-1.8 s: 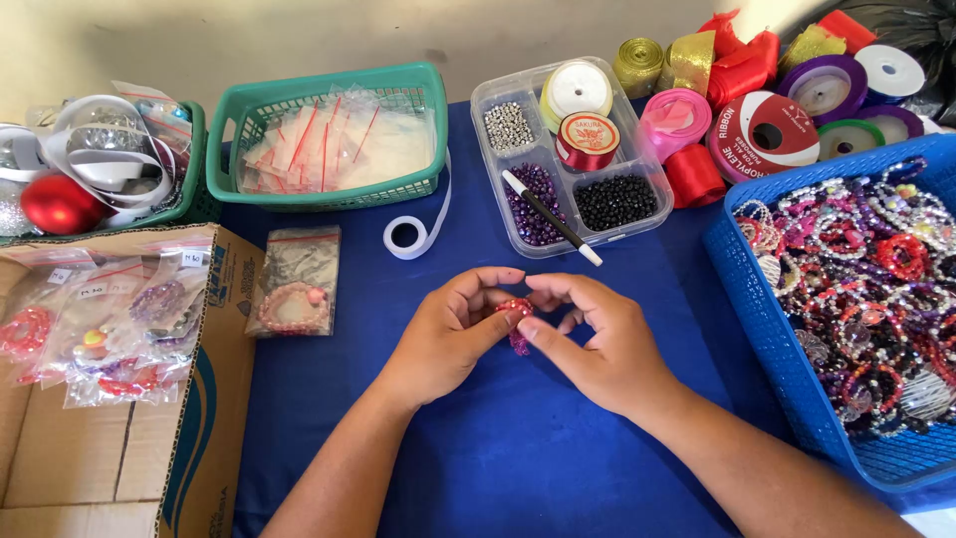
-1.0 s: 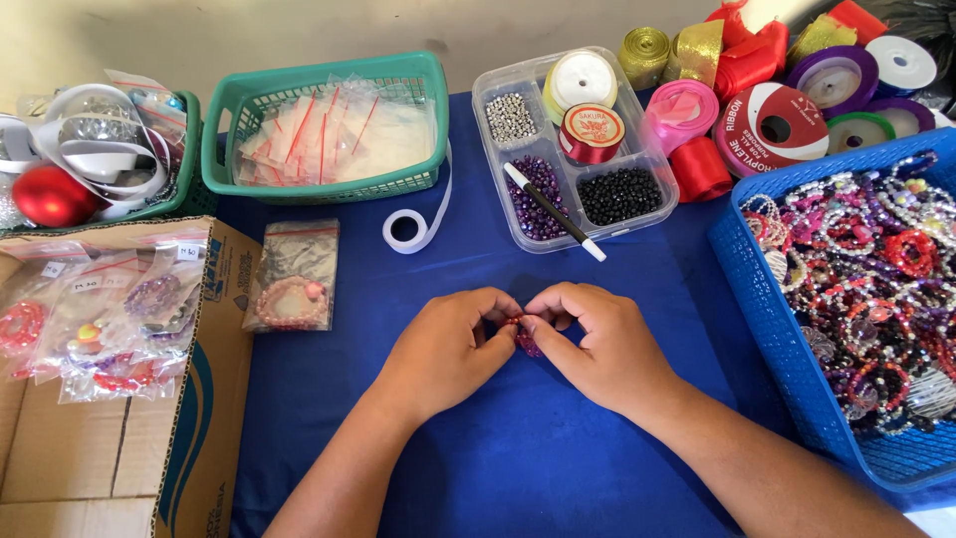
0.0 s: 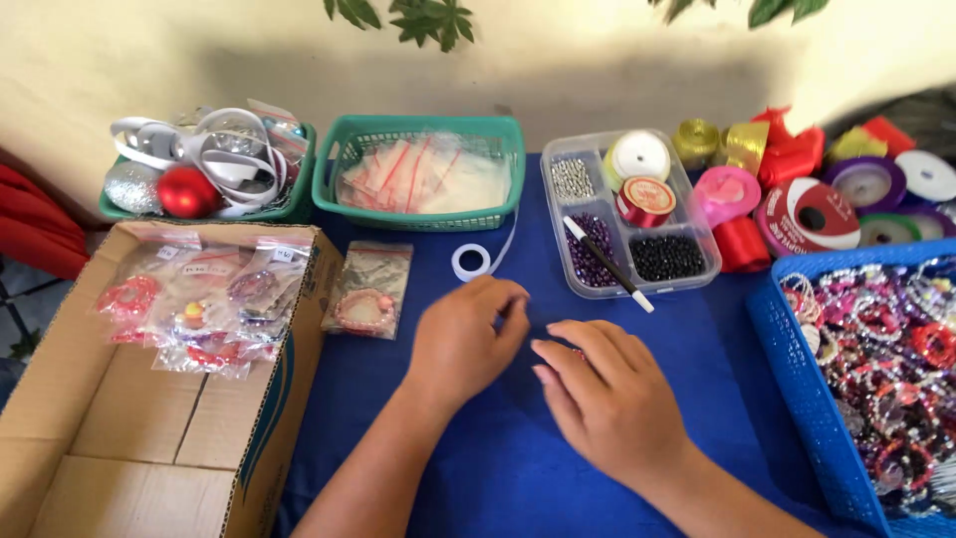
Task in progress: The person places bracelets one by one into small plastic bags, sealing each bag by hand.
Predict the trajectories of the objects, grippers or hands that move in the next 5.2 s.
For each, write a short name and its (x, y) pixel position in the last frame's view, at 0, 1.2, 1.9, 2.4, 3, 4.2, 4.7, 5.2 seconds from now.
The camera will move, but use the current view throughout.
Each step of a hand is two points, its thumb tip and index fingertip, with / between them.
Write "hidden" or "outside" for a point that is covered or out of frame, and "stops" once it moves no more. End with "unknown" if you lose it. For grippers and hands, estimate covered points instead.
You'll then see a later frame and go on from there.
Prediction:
small clear zip bag: hidden hidden (589, 269) (595, 275) (583, 266) (548, 355) (548, 341) (545, 344)
left hand: (521, 306)/(521, 299) (423, 255)/(376, 198) (591, 330)/(569, 298) (563, 313)/(567, 291) (563, 312)/(561, 288) (576, 431)/(574, 271) (576, 407)/(562, 272) (572, 387)/(559, 280)
right hand: (543, 372)/(541, 347) (435, 142)/(437, 134) (589, 313)/(588, 297) (584, 326)/(580, 306) (586, 318)/(584, 292) (577, 359)/(564, 341) (571, 340)/(574, 333) (558, 366)/(550, 325)

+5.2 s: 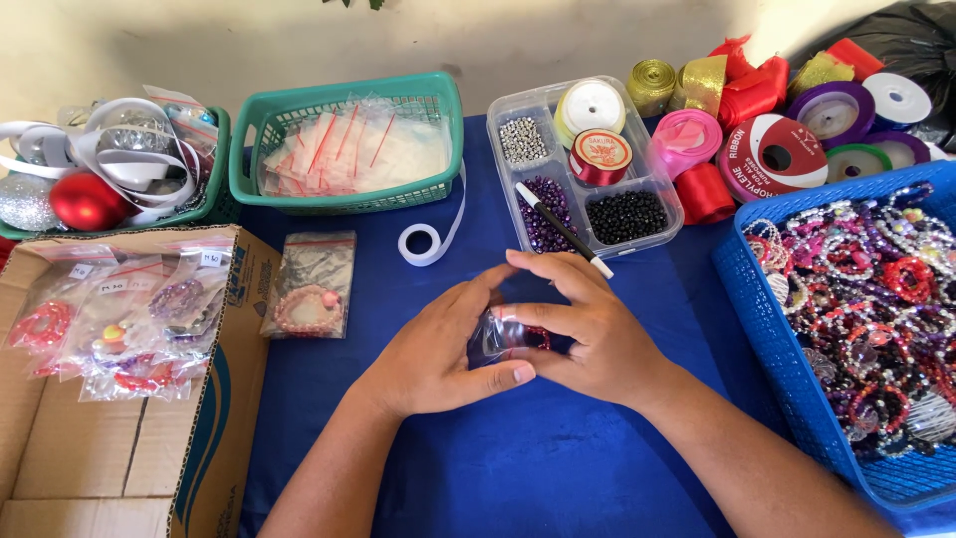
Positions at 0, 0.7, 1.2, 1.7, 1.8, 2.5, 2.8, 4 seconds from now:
red beaded bracelet with pink charm: (536, 339) (529, 340) (511, 338) (505, 340) (501, 341) (505, 348) (502, 323) (516, 324)
small clear zip bag: (497, 335) (478, 328) (494, 336) (493, 336) (492, 338) (491, 376) (494, 338) (516, 290)
left hand: (527, 376)/(508, 268) (489, 370)/(490, 290) (505, 384)/(509, 295) (506, 383)/(500, 289) (505, 385)/(499, 291) (515, 348)/(503, 329) (510, 313)/(504, 301) (496, 301)/(508, 297)
right hand: (513, 355)/(499, 315) (530, 377)/(532, 316) (534, 365)/(522, 322) (532, 344)/(528, 302) (527, 345)/(525, 302) (524, 327)/(514, 291) (533, 302)/(525, 265) (531, 301)/(527, 299)

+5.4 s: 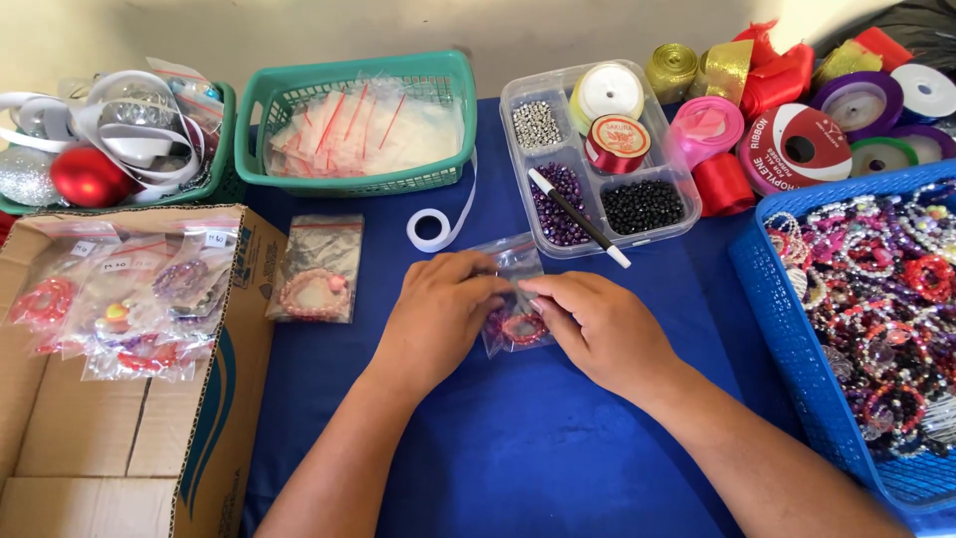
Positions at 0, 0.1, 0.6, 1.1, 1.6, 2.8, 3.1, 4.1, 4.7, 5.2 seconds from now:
red beaded bracelet with pink charm: (521, 329) (518, 338) (520, 348) (515, 359) (511, 359) (507, 361) (503, 366) (516, 363) (512, 350) (386, 308)
small clear zip bag: (512, 293) (514, 303) (515, 312) (515, 321) (507, 324) (499, 328) (493, 334) (520, 326) (486, 325) (344, 278)
left hand: (495, 304)/(507, 288) (496, 324)/(512, 314) (503, 337)/(503, 300) (501, 342)/(497, 277) (498, 344)/(494, 279) (495, 343)/(484, 281) (491, 348)/(481, 283) (499, 346)/(482, 275) (497, 311)/(471, 299) (369, 260)/(344, 246)
right hand: (540, 308)/(526, 284) (538, 311)/(527, 287) (531, 326)/(522, 291) (525, 348)/(515, 278) (519, 329)/(509, 279) (510, 324)/(497, 282) (501, 326)/(491, 286) (564, 318)/(541, 280) (542, 328)/(541, 275) (528, 347)/(542, 267)

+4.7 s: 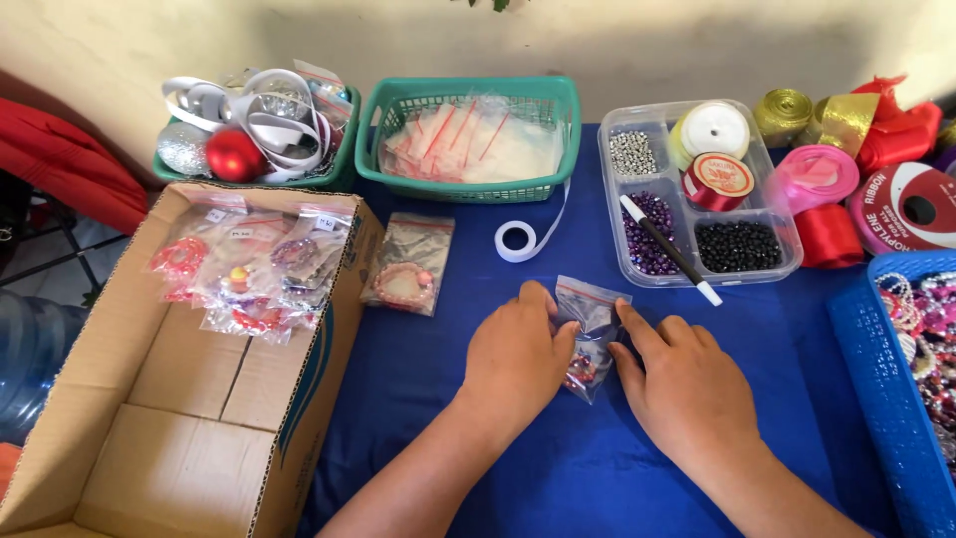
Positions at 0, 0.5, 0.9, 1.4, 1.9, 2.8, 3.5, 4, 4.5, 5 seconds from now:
red beaded bracelet with pink charm: (581, 369) (464, 307) hidden hidden hidden hidden hidden (409, 281) stops
small clear zip bag: (586, 335) (469, 268) (448, 257) (424, 238) (422, 239) (420, 257) stops
left hand: (571, 328)/(546, 312) (457, 259)/(436, 243) (417, 232)/(401, 194) (455, 274)/(434, 263) (452, 282)/(429, 256) (436, 283)/(427, 234) (469, 289)/(451, 244) (509, 285)/(487, 261) (597, 342)/(579, 340) (608, 335)/(584, 332)
right hand: (615, 352)/(620, 300) (598, 369)/(623, 292) (595, 369)/(629, 293) (594, 372)/(625, 297) (595, 374)/(624, 300) (595, 371)/(625, 298) (597, 374)/(627, 301) (597, 377)/(625, 304) (602, 378)/(623, 303) (622, 408)/(641, 342)

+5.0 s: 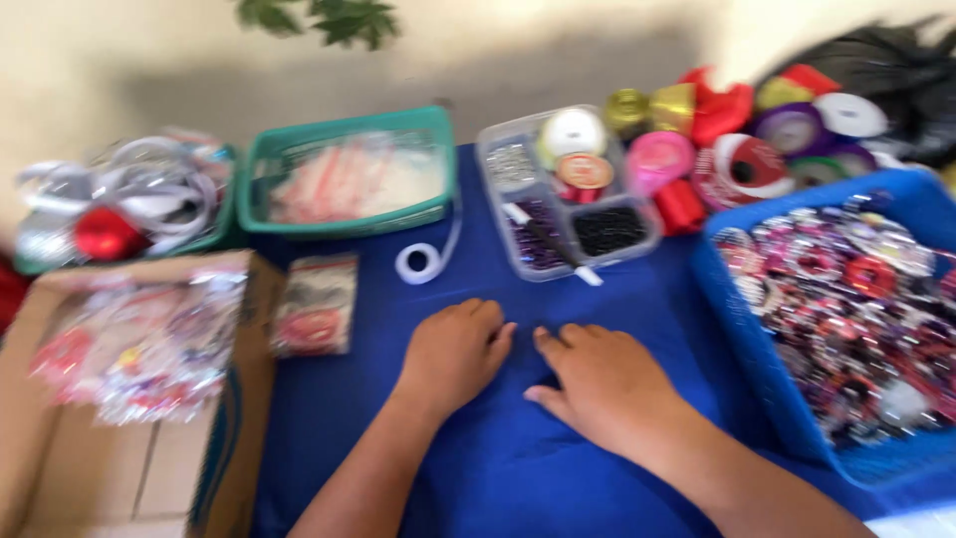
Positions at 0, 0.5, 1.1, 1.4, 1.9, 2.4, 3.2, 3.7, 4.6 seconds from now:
purple beaded bracelet: hidden hidden hidden hidden hidden (859, 231) (522, 297) (498, 320) (485, 305)
left hand: (511, 330)/(491, 333) (559, 361)/(550, 348) (706, 424)/(697, 411) (803, 354)/(796, 337) (792, 326)/(787, 317) (790, 318)/(785, 304) (444, 270)/(454, 295) (475, 299)/(487, 280) (447, 284)/(465, 293)
right hand: (536, 395)/(542, 330) (559, 428)/(586, 394) (898, 305)/(882, 292) (854, 300)/(854, 290) (838, 270)/(841, 251) (925, 221)/(933, 215) (575, 285)/(575, 264) (517, 355)/(512, 337) (516, 341)/(528, 316)

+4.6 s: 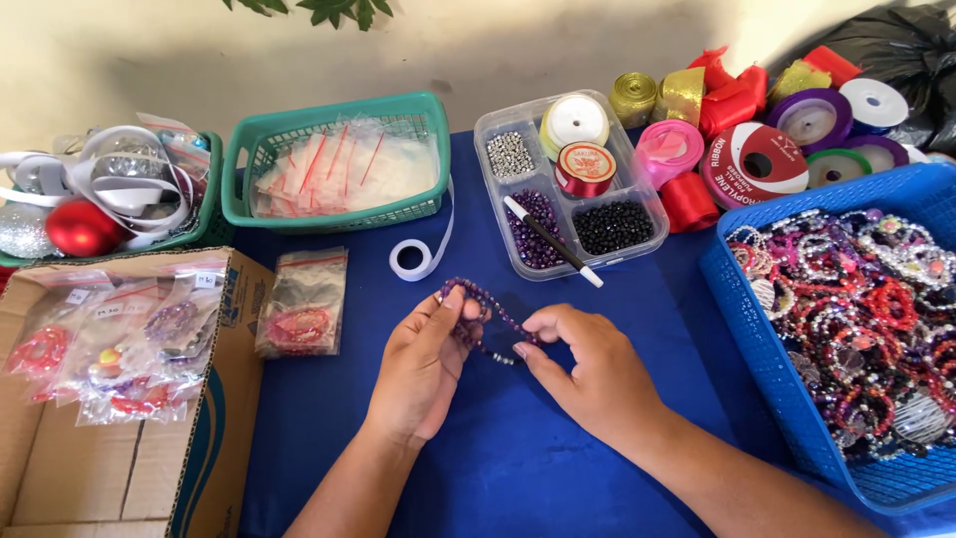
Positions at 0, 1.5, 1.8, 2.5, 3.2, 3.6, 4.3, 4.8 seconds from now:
purple beaded bracelet: (488, 315) (519, 339) (517, 346) (527, 340) (523, 338) (524, 342) (516, 346) (510, 348)
left hand: (448, 293)/(467, 302) (519, 350)/(502, 329) (512, 351)/(496, 315) (518, 349)/(516, 324) (525, 368)/(515, 318) (508, 345)/(491, 303) (430, 300)/(418, 294) (433, 302)/(420, 290)
right hand: (521, 353)/(534, 327) (532, 334)/(522, 311) (526, 341)/(521, 318) (539, 328)/(530, 311) (541, 317)/(532, 303) (520, 337)/(521, 312) (358, 188)/(364, 158) (365, 169)/(357, 145)

